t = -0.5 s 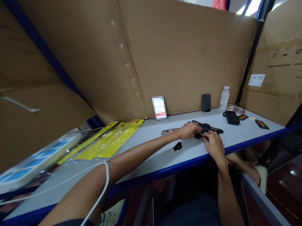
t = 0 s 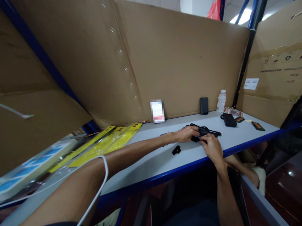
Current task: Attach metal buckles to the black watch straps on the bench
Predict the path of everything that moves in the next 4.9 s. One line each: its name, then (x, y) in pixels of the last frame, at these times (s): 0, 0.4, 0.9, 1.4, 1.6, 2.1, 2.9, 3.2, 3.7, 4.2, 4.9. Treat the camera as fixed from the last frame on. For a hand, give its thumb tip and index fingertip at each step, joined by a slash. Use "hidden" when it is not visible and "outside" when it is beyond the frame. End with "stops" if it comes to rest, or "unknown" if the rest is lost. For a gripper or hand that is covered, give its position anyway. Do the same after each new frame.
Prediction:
black watch strap: (196, 138) (194, 137) (194, 136) (216, 124) (215, 124) (208, 127) stops
left hand: (192, 135)/(195, 140) (185, 137)/(193, 134) (185, 147)/(188, 148) (183, 140)/(185, 138) (182, 139)/(184, 136) (168, 125)/(168, 128) (174, 123)/(184, 129) (168, 122)/(172, 117) (159, 113)/(175, 120) (158, 112)/(173, 124) (177, 134)/(180, 130)
right hand: (201, 140)/(198, 139) (201, 142)/(201, 141) (202, 139)/(200, 137) (223, 128)/(222, 126) (222, 128)/(220, 127) (218, 127)/(216, 126) (212, 132)/(210, 132) (209, 135)/(206, 134) (208, 136)/(206, 135) (208, 136)/(206, 135) (203, 139)/(200, 137)

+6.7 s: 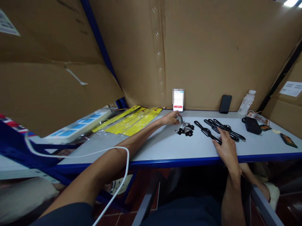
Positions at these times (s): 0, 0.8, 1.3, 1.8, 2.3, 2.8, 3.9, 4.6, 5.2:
silver metal buckle plate: (180, 118) (207, 127) (207, 129) (209, 126) (209, 128) (208, 130) (208, 130) (208, 133) (207, 133)
left hand: (180, 124)/(180, 118) (207, 128)/(210, 128) (208, 129)/(210, 128) (209, 125)/(211, 123) (208, 128)/(211, 126) (208, 128)/(208, 130) (206, 127)/(210, 128) (206, 130)/(210, 132) (205, 123)/(210, 124)
right hand: (215, 139)/(217, 128) (216, 140)/(214, 137) stops

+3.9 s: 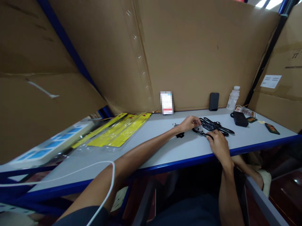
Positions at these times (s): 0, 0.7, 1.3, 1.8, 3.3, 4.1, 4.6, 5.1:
small black buckle clip: hidden hidden hidden (172, 133) (188, 126) (197, 129) stops
left hand: (197, 125)/(201, 127) (197, 128)/(202, 130) (196, 122)/(200, 122) (170, 131)/(172, 128) (190, 125)/(185, 128) (173, 120)/(172, 122) (172, 128)/(175, 127) (173, 131)/(172, 131)
right hand: (208, 136)/(206, 134) (207, 136)/(205, 134) (206, 136)/(205, 134) (208, 133)/(206, 132) (201, 130)/(198, 130) (203, 128)/(201, 130) (210, 124)/(210, 130) (207, 126)/(210, 135)

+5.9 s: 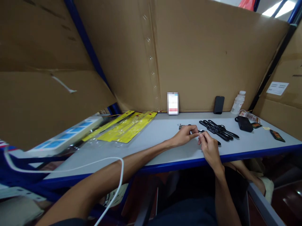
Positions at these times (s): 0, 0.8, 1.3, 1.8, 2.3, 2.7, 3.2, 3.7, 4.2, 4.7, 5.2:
left hand: (201, 134)/(196, 137) (201, 143)/(199, 143) (197, 131)/(198, 131) (201, 131)/(202, 132) (201, 132)/(202, 133) (202, 131)/(204, 134) (204, 133)/(205, 135) (202, 133)/(205, 135) (201, 134)/(205, 135) (201, 133)/(205, 134) (198, 133)/(204, 134)
right hand: (200, 134)/(199, 141) (202, 139)/(202, 145) (212, 137)/(211, 137) (210, 139)/(208, 139) stops

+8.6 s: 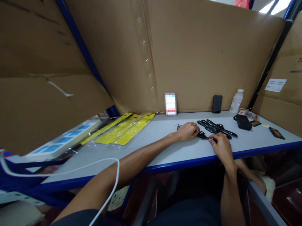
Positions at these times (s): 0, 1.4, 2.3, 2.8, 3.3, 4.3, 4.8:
black watch strap: (202, 136) (203, 137) (204, 135) (230, 122) (228, 123) (225, 126) (225, 126)
small black buckle clip: (201, 134) (203, 135) (204, 134) (230, 121) hidden hidden hidden
left hand: (198, 132)/(200, 133) (202, 134)/(202, 134) (198, 128)/(205, 125) (198, 125)/(205, 120) (191, 119)/(198, 114) (179, 129)/(182, 127) (179, 126)/(181, 123)
right hand: (210, 138)/(208, 138) (210, 139)/(207, 137) (208, 139)/(207, 138) (235, 128)/(235, 126) unknown

